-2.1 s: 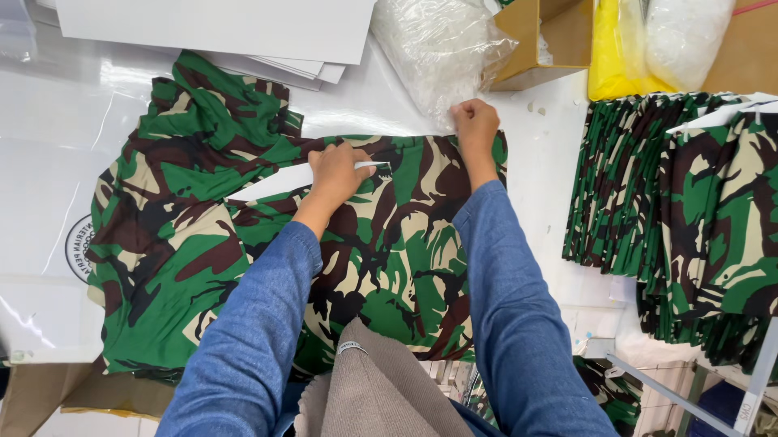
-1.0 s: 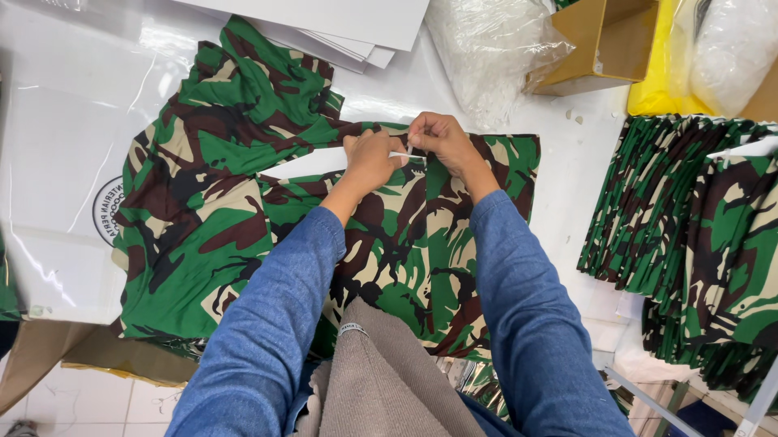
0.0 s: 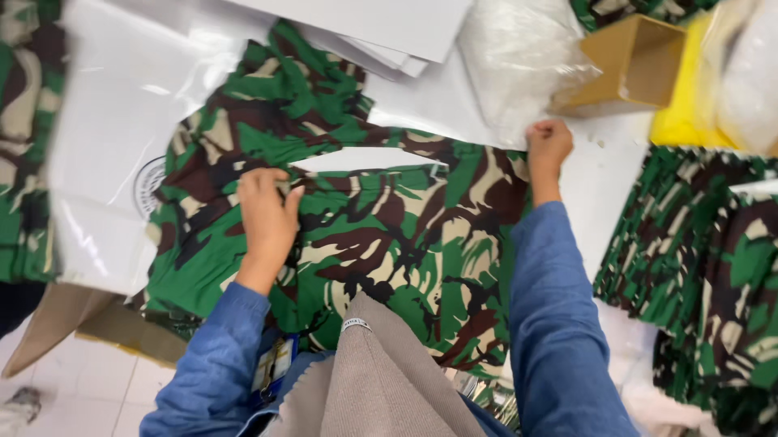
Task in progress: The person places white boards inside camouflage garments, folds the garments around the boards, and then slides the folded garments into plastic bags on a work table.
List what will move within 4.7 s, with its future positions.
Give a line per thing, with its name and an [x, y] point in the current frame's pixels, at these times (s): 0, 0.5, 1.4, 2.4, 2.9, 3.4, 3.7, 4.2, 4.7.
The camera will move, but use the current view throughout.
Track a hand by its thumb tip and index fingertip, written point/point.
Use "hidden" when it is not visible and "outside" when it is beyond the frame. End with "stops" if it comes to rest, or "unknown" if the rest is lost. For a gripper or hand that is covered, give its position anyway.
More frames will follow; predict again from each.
green camouflage shirt: [367, 255] [370, 259] [364, 263] [484, 249] [490, 229] [486, 230] [487, 235] [535, 262] [405, 312]
white cardboard insert: [365, 159] [371, 159] [414, 163] [477, 149] [475, 153] [472, 156] [468, 155] [531, 178] [321, 299]
clear printed plastic bag: hidden hidden hidden hidden outside outside outside [236, 134] [296, 156]
small clear plastic clip: hidden [420, 145] [321, 165] hidden hidden hidden hidden hidden hidden
left hand: [301, 190]/[284, 177] [314, 165]/[307, 169] [318, 168]/[317, 165] [414, 275]/[413, 283] outside outside outside [265, 251]/[203, 213] [301, 252]/[324, 226]
right hand: [531, 131]/[537, 128] [420, 141]/[423, 124] [325, 158]/[319, 153] [527, 228]/[550, 212] [539, 211]/[548, 199] [537, 211]/[549, 198] [533, 206]/[532, 196] [597, 233]/[601, 223] [401, 259]/[394, 248]

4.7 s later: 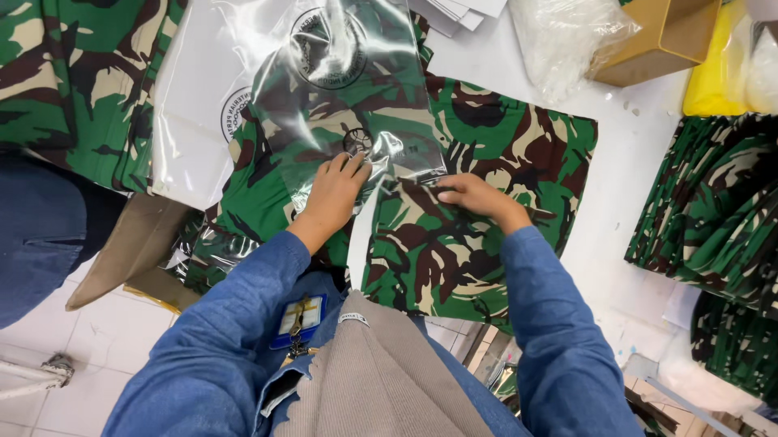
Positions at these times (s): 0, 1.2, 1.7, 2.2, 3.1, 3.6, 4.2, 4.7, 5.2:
green camouflage shirt: [440, 255] [448, 240] [426, 203] [382, 192] [373, 192] [367, 195] [419, 131] [416, 144] [418, 145]
white cardboard insert: [361, 240] [355, 229] [356, 161] [367, 127] [381, 107] [374, 91] hidden hidden hidden
clear printed plastic bag: [346, 97] [337, 87] [335, 72] [325, 80] [377, 131] [370, 154] [416, 137] [416, 147] [418, 151]
left hand: [345, 193]/[367, 167] [333, 169]/[345, 145] [338, 158]/[343, 142] [348, 171]/[342, 144] [296, 208]/[291, 201] [305, 272]/[291, 255] [341, 206]/[338, 216] [339, 236]/[335, 232] [353, 233]/[350, 226]
right hand: [439, 198]/[431, 191] [384, 279]/[371, 262] [406, 235]/[386, 208] [361, 197]/[356, 184] [440, 225]/[434, 221] [421, 270]/[434, 254] [469, 225]/[467, 224] [330, 239]/[334, 226] [426, 324]/[438, 324]

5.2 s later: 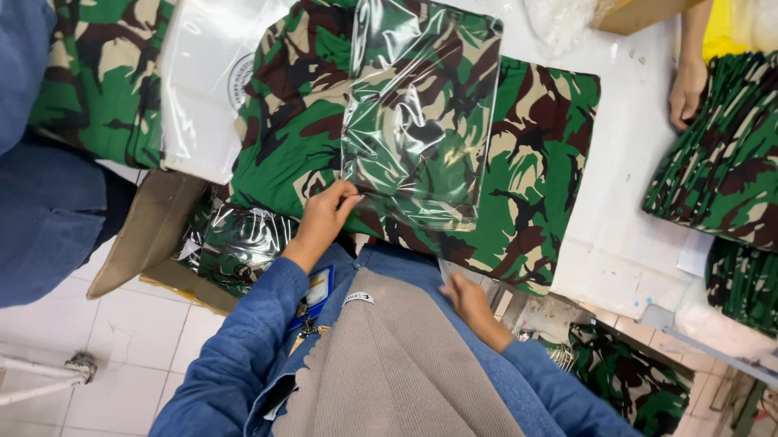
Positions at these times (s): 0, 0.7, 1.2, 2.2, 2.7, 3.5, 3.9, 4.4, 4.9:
green camouflage shirt: [419, 103] [424, 98] [423, 75] [221, 258] [209, 246] [209, 246] [209, 246] [209, 246] hidden
green camouflage shirt: [511, 164] [511, 164] [511, 164] [511, 164] [411, 158] [411, 112] [416, 134] [416, 134] [416, 245]
white cardboard insert: outside outside outside outside outside outside outside outside [402, 154]
clear printed plastic bag: [419, 109] [424, 101] [423, 75] [221, 258] [209, 246] [209, 246] [209, 246] [209, 246] hidden
left hand: [360, 200]/[357, 192] [357, 174]/[348, 177] [386, 163]/[381, 129] [248, 303]/[230, 287] [369, 93]/[365, 57] [389, 66]/[388, 41] [407, 50]/[410, 26] outside [247, 168]/[235, 159]
right hand: [437, 290]/[449, 290] [475, 187]/[473, 190] [430, 184]/[446, 147] [520, 152]/[534, 132] [526, 141]/[544, 120] outside outside [443, 70]/[431, 61] [492, 127]/[503, 113]

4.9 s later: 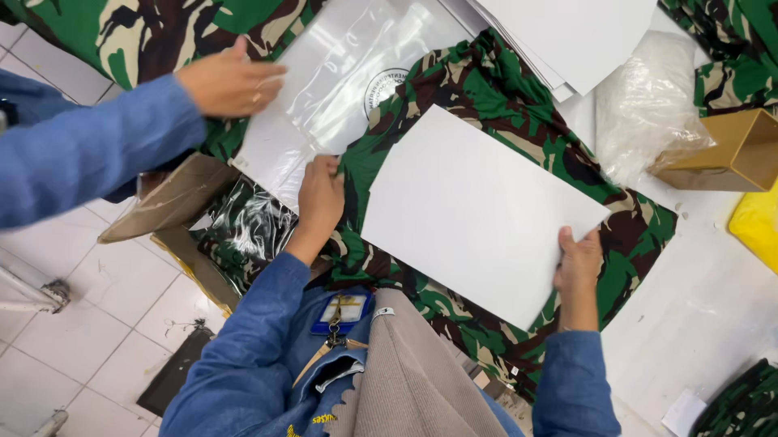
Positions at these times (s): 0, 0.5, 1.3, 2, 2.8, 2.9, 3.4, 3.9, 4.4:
green camouflage shirt: [462, 303] [443, 283] [479, 276] [452, 254] [474, 269] [472, 267] [502, 253] [485, 259] [518, 214]
white cardboard insert: [480, 216] [454, 181] [446, 172] [453, 157] stops
left hand: [340, 178]/[335, 167] [332, 195]/[333, 188] [347, 218]/[331, 213] [408, 208]/[437, 162] [418, 175]/[436, 150] [415, 177]/[434, 151] [411, 193]/[419, 152] [419, 191]/[437, 137] [416, 196]/[454, 129]
right hand: [565, 222]/[578, 213] [529, 203]/[541, 199] [355, 196]/[374, 150] [442, 253]/[467, 220] [574, 334]/[585, 340] [595, 338]/[591, 345] [429, 217]/[420, 196] [503, 60]/[490, 53] [533, 57]/[542, 53]

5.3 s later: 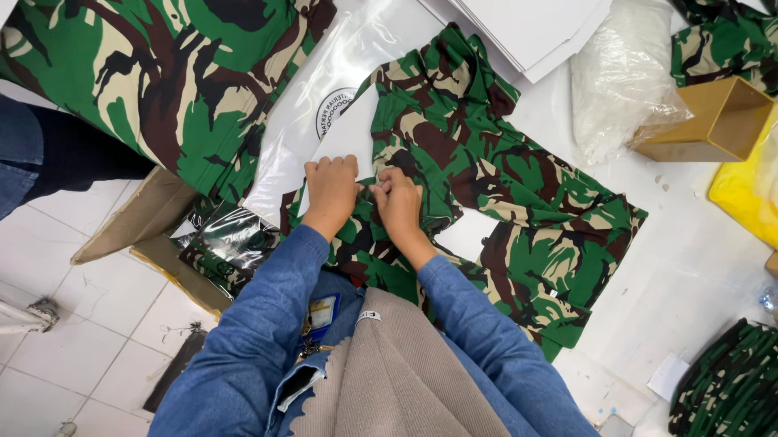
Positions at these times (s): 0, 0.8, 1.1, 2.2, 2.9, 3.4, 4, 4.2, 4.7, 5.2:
green camouflage shirt: [468, 200] [471, 200] [481, 193] [471, 186] [444, 203] [450, 206] [492, 200] [488, 201] [497, 213] [497, 214]
white cardboard insert: [346, 140] [351, 126] [345, 128] [341, 142] [335, 138] [355, 129] [348, 135] [366, 146] stops
small clear plastic clip: hidden hidden hidden [752, 89] [353, 155] [366, 165] [396, 170] [402, 172] [416, 177] [416, 177]
left hand: [359, 186]/[351, 178] [366, 173]/[353, 153] [366, 174]/[351, 158] [366, 171]/[350, 154] [361, 169]/[350, 150] [365, 170]/[347, 149] [361, 164]/[345, 145] [419, 180]/[431, 157] [477, 204]/[492, 201] [485, 266]/[511, 227]
right hand: [371, 190]/[382, 181] [502, 140]/[502, 136] [711, 110]/[698, 109] [750, 98]/[752, 95] [370, 154]/[369, 158] [375, 157]/[369, 160] [426, 163]/[406, 153] [596, 198]/[594, 195] [619, 297]/[621, 282] [607, 279]/[602, 284]

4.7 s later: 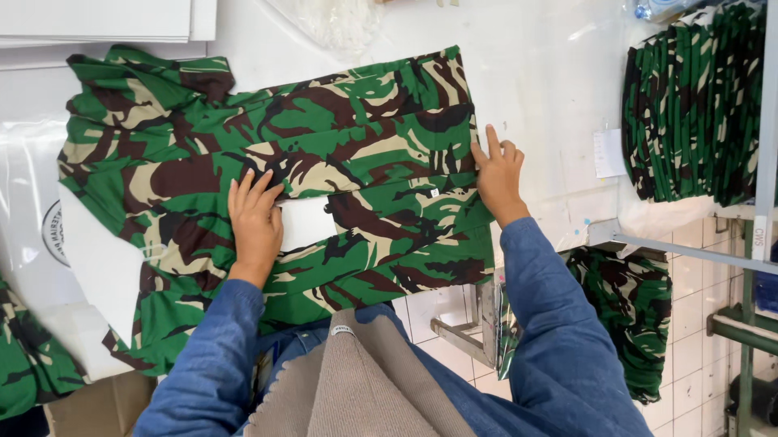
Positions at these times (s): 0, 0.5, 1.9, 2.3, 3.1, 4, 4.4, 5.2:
green camouflage shirt: [304, 188] [308, 188] [236, 216] [283, 253] [286, 235] [279, 237] [282, 231] [268, 239]
white cardboard insert: [103, 261] [103, 261] [47, 201] [211, 158] [203, 158] [196, 162] [196, 158] [196, 151]
left hand: [274, 201]/[283, 187] [332, 244]/[319, 193] [151, 286]/[174, 280] [196, 212]/[183, 205] [284, 158]/[273, 150] [276, 146]/[276, 145] [278, 142]/[277, 143] [175, 212]/[154, 195]
right hand: [483, 153]/[473, 139] [462, 146]/[468, 150] [200, 176]/[186, 147] [312, 155]/[301, 132] [310, 106]/[315, 93] [277, 119]/[274, 118] [277, 140]/[273, 136] [386, 39]/[396, 35]

